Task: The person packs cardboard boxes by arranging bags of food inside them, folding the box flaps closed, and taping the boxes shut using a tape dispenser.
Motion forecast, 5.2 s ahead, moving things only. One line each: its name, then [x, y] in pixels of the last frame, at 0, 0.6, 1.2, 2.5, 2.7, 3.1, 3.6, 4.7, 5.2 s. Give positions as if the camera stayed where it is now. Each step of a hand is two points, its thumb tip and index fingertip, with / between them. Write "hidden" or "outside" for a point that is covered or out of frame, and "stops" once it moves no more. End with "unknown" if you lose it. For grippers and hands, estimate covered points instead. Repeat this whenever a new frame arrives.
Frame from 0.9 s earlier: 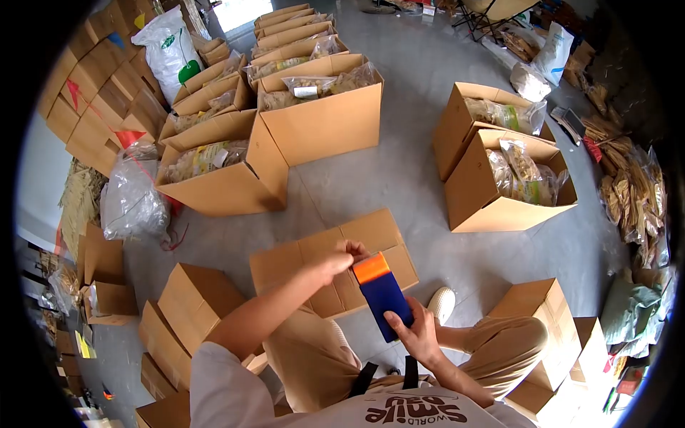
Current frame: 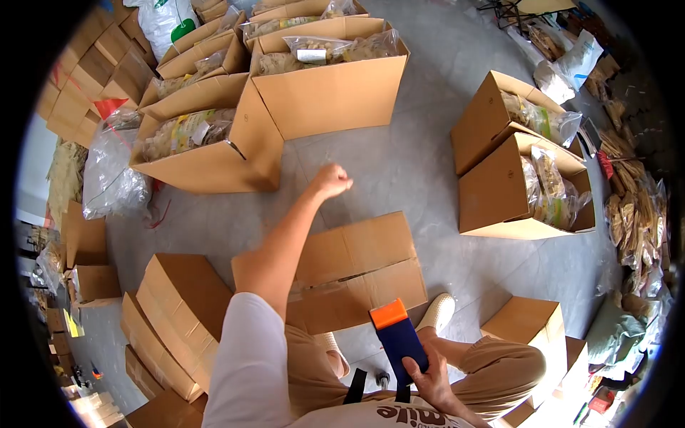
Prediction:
closed brown cardboard box: [334, 273] [335, 281] [331, 260] [320, 210] [317, 212] [330, 226] [346, 231] [331, 177] [387, 264]
blue and orange tape dispenser: [399, 339] [384, 348] [388, 307] [364, 219] [364, 216] [395, 298] [401, 283] [375, 244] [425, 341]
left hand: [350, 190]/[343, 191] [363, 234]/[358, 232] [356, 251]/[342, 203] [320, 164]/[308, 159] [302, 171]/[290, 171] [310, 180]/[297, 189] [327, 174]/[310, 173] [311, 144]/[300, 131] [379, 235]/[353, 234]
right hand: [400, 361]/[410, 351] [377, 358]/[384, 348] [384, 313]/[390, 313] [358, 218]/[378, 235] [358, 222]/[374, 234] [393, 303]/[403, 303] [398, 288]/[405, 290] [374, 244]/[386, 252] [457, 335]/[432, 334]

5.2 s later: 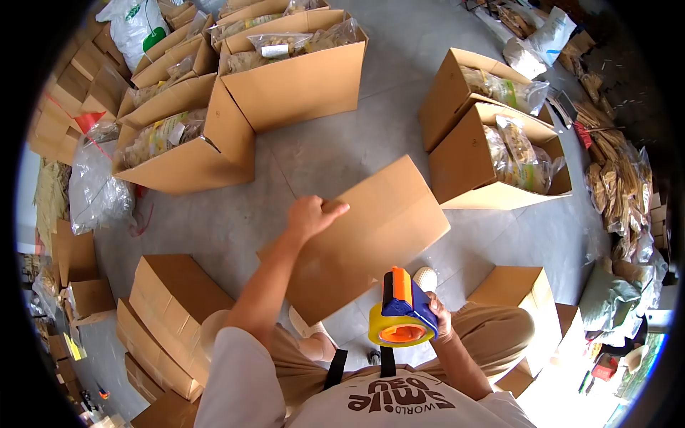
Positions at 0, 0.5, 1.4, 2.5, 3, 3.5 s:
closed brown cardboard box: [359, 238] [379, 294] [372, 273] [357, 251] [321, 213] [305, 194]
blue and orange tape dispenser: [402, 308] [409, 348] [409, 345] [391, 329] [301, 234] [325, 263]
left hand: [347, 210]/[324, 213] [371, 315]/[371, 327] [329, 250]/[326, 256] [304, 234]/[301, 240] [252, 198]/[271, 200] [250, 188]/[251, 193]
right hand: [433, 299]/[409, 301] [427, 359]/[414, 347] [411, 350]/[414, 347] [390, 334]/[398, 331] [298, 224]/[312, 237] [331, 267]/[347, 271]

